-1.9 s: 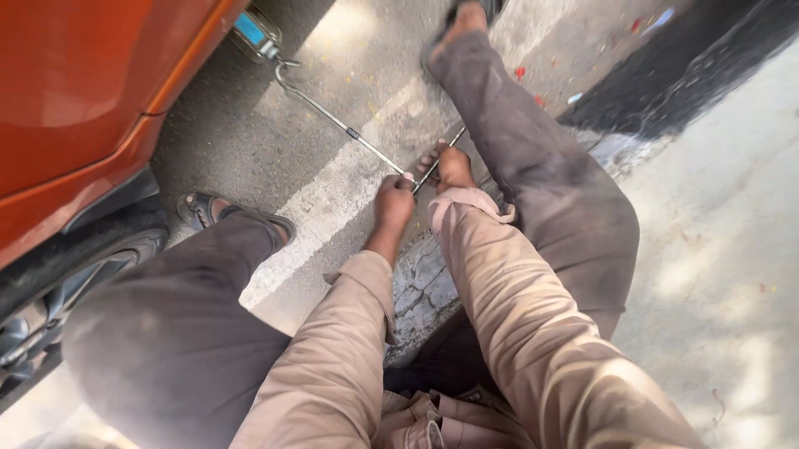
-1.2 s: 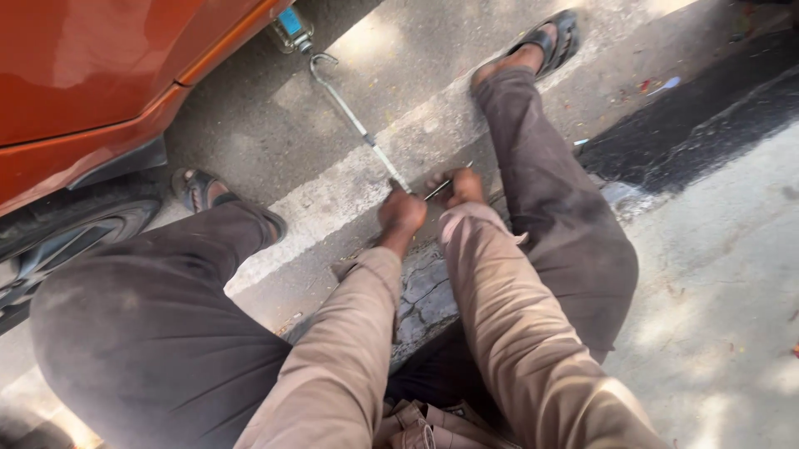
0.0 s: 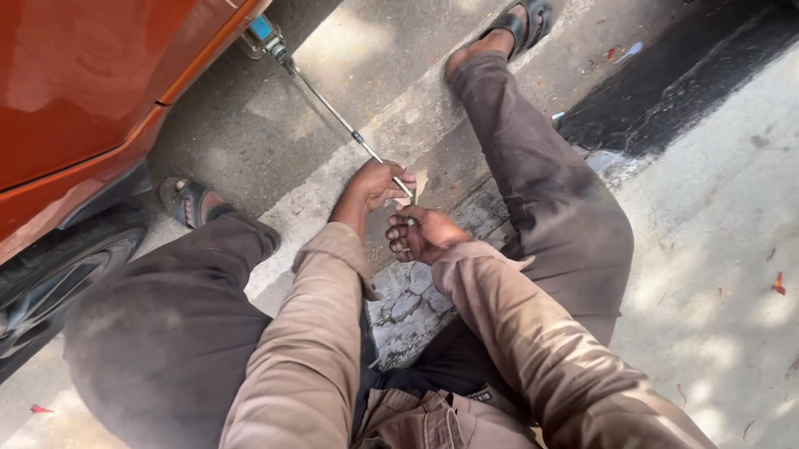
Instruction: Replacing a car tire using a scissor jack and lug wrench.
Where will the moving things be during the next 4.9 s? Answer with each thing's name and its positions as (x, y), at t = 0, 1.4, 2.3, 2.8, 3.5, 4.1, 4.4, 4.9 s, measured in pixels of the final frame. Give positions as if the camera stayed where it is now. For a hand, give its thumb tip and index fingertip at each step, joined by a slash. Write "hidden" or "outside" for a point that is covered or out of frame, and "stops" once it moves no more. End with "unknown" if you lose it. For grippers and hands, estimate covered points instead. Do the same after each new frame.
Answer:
metal T-handle jack crank with hook: (357, 137) (358, 136) (335, 162) (362, 139) (332, 159) (364, 147) (361, 136) (331, 163)
left hand: (404, 168)/(405, 165) (401, 150)/(404, 170) (365, 199)/(351, 210) (402, 158)/(408, 176) (366, 202)/(364, 216) (403, 165)/(409, 183) (401, 154)/(407, 179) (365, 206)/(355, 220)
right hand: (399, 210)/(391, 225) (410, 204)/(408, 222) (415, 213)/(411, 214) (420, 206)/(412, 221) (399, 224)/(400, 228) (402, 233)/(405, 230) (389, 227)/(384, 226) (411, 217)/(413, 219)

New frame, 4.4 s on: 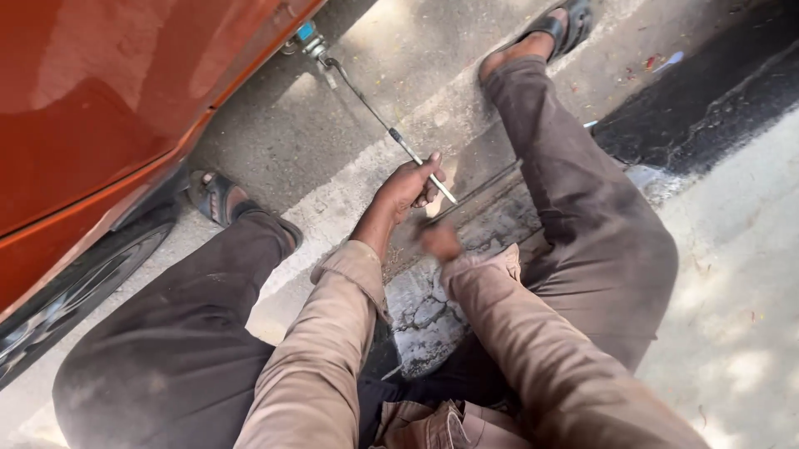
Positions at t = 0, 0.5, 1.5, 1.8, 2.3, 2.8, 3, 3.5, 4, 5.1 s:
metal T-handle jack crank with hook: (396, 135) (363, 160) (369, 162) (382, 151) (396, 149) (383, 152) (400, 140) (376, 157) (394, 143) (398, 150)
left hand: (437, 155)/(441, 181) (395, 205)/(383, 219) (398, 198)/(399, 215) (410, 179)/(407, 189) (432, 170)/(435, 191) (409, 180)/(405, 197) (430, 164)/(433, 177) (407, 191)/(409, 205) (424, 161)/(423, 180) (426, 161)/(427, 181)
right hand: (416, 227)/(411, 225) (440, 219)/(442, 220) (433, 216)/(421, 209) (446, 232)/(453, 239) (425, 223)/(420, 220) (440, 247)/(450, 256) (420, 231)/(408, 234) (436, 228)/(425, 221) (436, 216)/(426, 229) (423, 237)/(415, 247)

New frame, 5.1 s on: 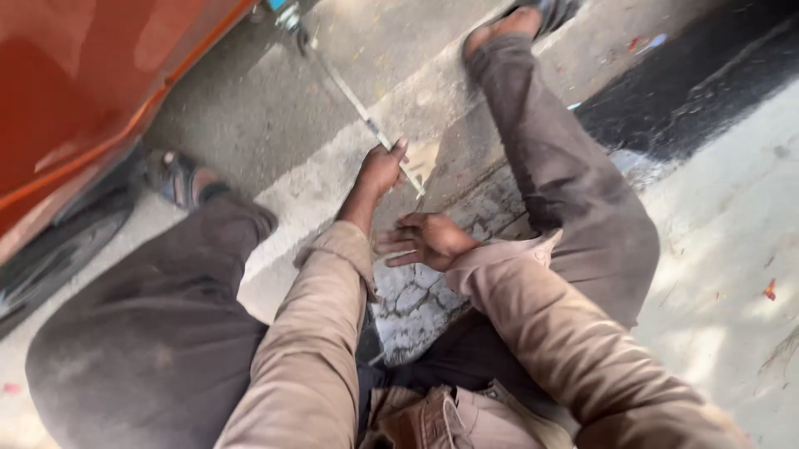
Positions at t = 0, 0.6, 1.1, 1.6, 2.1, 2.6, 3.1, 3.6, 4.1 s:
metal T-handle jack crank with hook: (373, 126) (351, 120) (374, 117) (339, 134) (364, 128) (362, 123) (346, 164) (357, 118) (356, 132)
left hand: (404, 138)/(405, 160) (386, 154)/(386, 170) (412, 135)/(410, 152) (373, 175)/(372, 188) (396, 150)/(395, 161) (472, 206)/(459, 193) (441, 348)/(418, 323) (449, 420)/(441, 388) (465, 366)/(453, 359)
right hand: (400, 220)/(392, 230) (418, 201)/(407, 197) (415, 214)/(413, 211) (415, 202)/(417, 204) (405, 227)/(417, 231) (410, 192)/(412, 194) (328, 221)/(335, 230) (393, 155)/(389, 175) (417, 195)/(423, 203)

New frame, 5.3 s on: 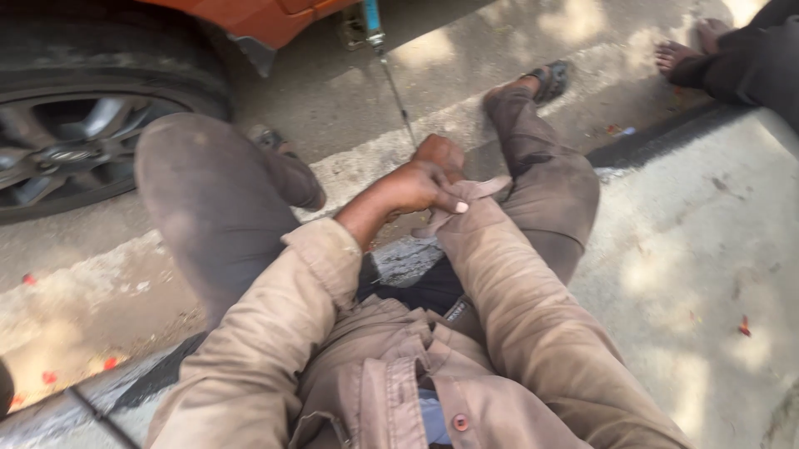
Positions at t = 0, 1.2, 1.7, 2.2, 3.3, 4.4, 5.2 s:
metal T-handle jack crank with hook: (404, 116) (410, 116) (418, 111) (420, 109) (415, 122) (400, 133) (404, 118)
left hand: (464, 206)/(450, 188) (457, 235)/(451, 201) (462, 307)/(462, 285) (439, 139)/(433, 149) (433, 141)/(431, 141) (413, 159)/(405, 166) (423, 129)/(425, 141)
right hand: (440, 197)/(446, 197) (449, 135)/(445, 144) (458, 118)/(454, 138) (444, 148)/(431, 149) (387, 200)/(377, 205) (444, 180)/(446, 183) (436, 186)/(430, 185)

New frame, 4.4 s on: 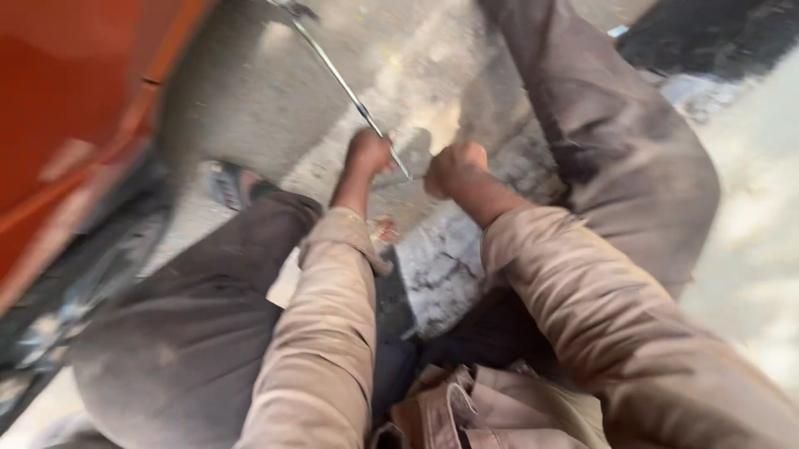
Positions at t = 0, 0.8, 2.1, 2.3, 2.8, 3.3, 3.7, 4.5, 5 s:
metal T-handle jack crank with hook: (363, 111) (359, 103) (367, 84) (362, 107) (386, 80) (359, 123) (383, 118) (362, 112) (385, 82)
left hand: (394, 129)/(386, 140) (391, 128)/(400, 138) (404, 108)/(416, 123) (396, 140)/(403, 146) (427, 100)/(429, 109) (393, 141)/(402, 152) (426, 149)/(415, 141) (398, 134)/(397, 145) (417, 87)/(434, 103)
right hand: (443, 175)/(447, 169) (434, 173)/(426, 169) (415, 187)/(406, 187) (438, 182)/(428, 185) (427, 180)/(423, 203) (445, 178)/(444, 179) (423, 209)/(431, 223) (456, 175)/(464, 174) (413, 188)/(408, 189)

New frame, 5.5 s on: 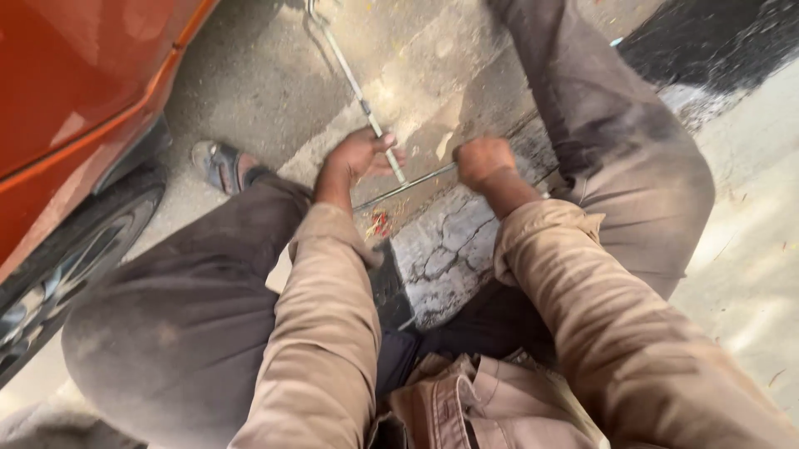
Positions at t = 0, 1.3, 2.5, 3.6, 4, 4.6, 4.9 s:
metal T-handle jack crank with hook: (366, 107) (373, 104) (381, 97) (381, 86) (399, 96) (397, 72) (385, 86)
left hand: (399, 134)/(402, 138) (404, 123)/(399, 133) (404, 105)/(411, 114) (414, 111)/(417, 124) (430, 112)/(432, 123) (435, 92)/(441, 102) (414, 95)/(427, 110)
right hand: (465, 162)/(464, 166) (469, 157)/(479, 150) (442, 176)/(448, 179) (459, 163)/(446, 164) (474, 169)/(477, 171) (431, 177)/(414, 187) (406, 155)/(407, 159)

